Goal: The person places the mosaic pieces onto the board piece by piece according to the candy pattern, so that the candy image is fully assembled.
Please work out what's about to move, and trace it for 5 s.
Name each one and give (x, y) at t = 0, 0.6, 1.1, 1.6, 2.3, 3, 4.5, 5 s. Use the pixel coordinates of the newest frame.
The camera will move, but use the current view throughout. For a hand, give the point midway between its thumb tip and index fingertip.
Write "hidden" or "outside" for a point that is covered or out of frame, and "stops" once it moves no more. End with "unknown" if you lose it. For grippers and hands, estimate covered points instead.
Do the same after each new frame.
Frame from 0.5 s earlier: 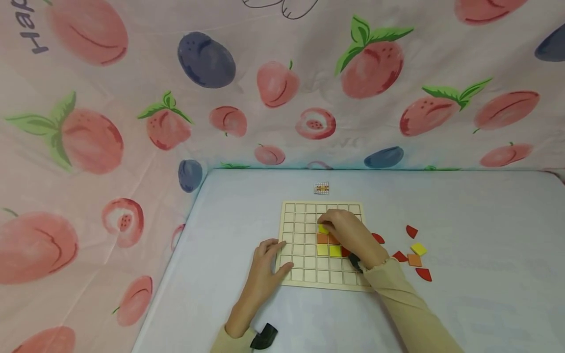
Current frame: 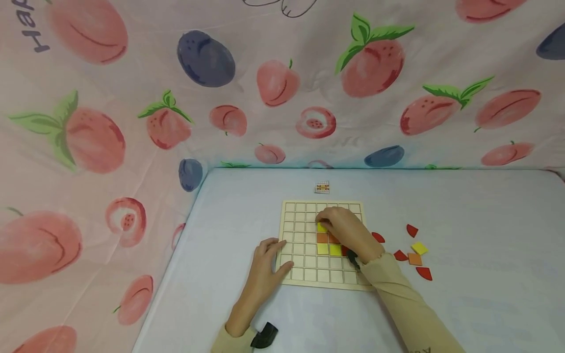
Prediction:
orange square tile: (415, 259) (415, 259) (415, 259) hidden hidden hidden (407, 252) (393, 243)
right hand: (319, 224) (321, 225) (333, 226) (354, 232) (380, 245) (396, 259) (406, 256) (389, 247)

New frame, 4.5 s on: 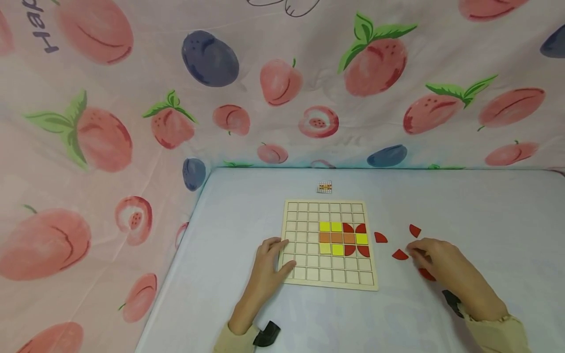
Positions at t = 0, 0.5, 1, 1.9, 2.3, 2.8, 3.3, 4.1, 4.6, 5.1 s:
orange square tile: (411, 251) (396, 242) (372, 235) (336, 231) (323, 234) (315, 236) stops
right hand: (409, 255) (392, 246) (368, 236) (332, 230) (319, 232) (313, 234) (311, 235) (309, 235) (323, 231) (342, 229)

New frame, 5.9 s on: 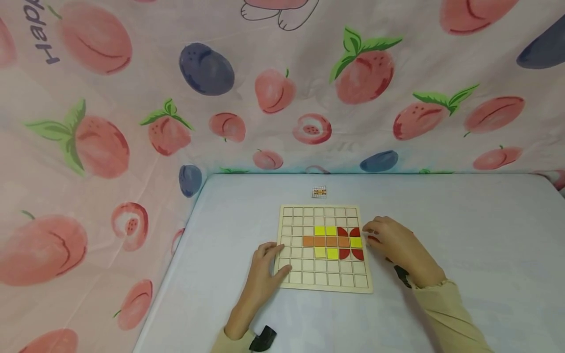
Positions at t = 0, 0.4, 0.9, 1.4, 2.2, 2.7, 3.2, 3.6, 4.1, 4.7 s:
red quarter-circle tile: hidden (374, 240) (373, 238) (365, 230) (333, 228) (317, 227) (308, 230) stops
right hand: (366, 237) (370, 243) (371, 245) (362, 235) (330, 230) (317, 227) (307, 229) (306, 230) (306, 229) (312, 230)

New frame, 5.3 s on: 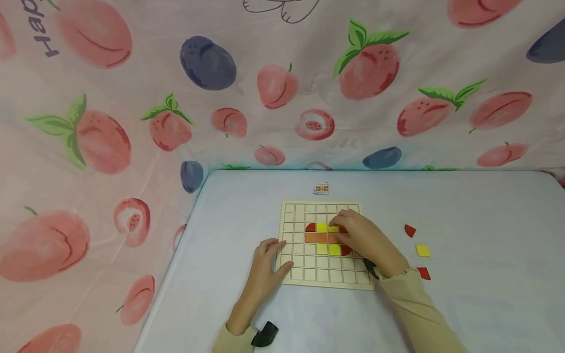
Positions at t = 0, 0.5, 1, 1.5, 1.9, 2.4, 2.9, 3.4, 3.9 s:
red quarter-circle tile: (395, 255) (395, 255) (395, 255) (395, 255) (396, 254) (396, 254) (391, 252) (371, 243) (347, 241)
right hand: (333, 233) (350, 237) (370, 243) (381, 255) (387, 258) (393, 259) (387, 258) (367, 247) (345, 245)

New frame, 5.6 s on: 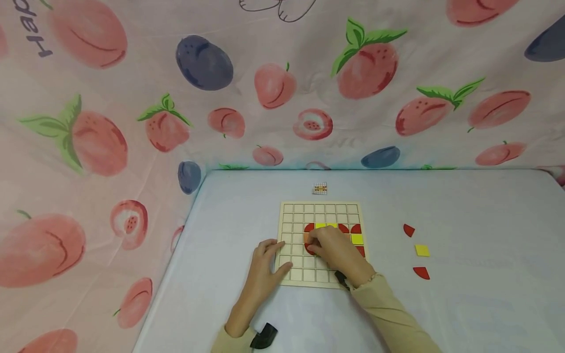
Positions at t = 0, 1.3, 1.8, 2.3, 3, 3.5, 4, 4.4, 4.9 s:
right hand: (309, 249) (323, 242) (347, 237) (367, 236) (389, 234) (399, 234) (405, 233) stops

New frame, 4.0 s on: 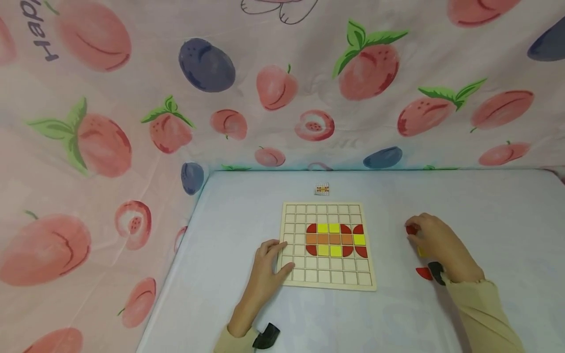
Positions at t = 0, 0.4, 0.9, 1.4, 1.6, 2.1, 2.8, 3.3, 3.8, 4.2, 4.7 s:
red quarter-circle tile: (411, 229) (411, 229) (411, 229) (411, 230) (408, 227) (395, 227) (375, 223) (362, 220) (340, 222) (323, 223) (312, 223)
right hand: (408, 234) (408, 233) (407, 233) (408, 234) (405, 233) (394, 230) (374, 223) (359, 223) (338, 223) (321, 225) (310, 224)

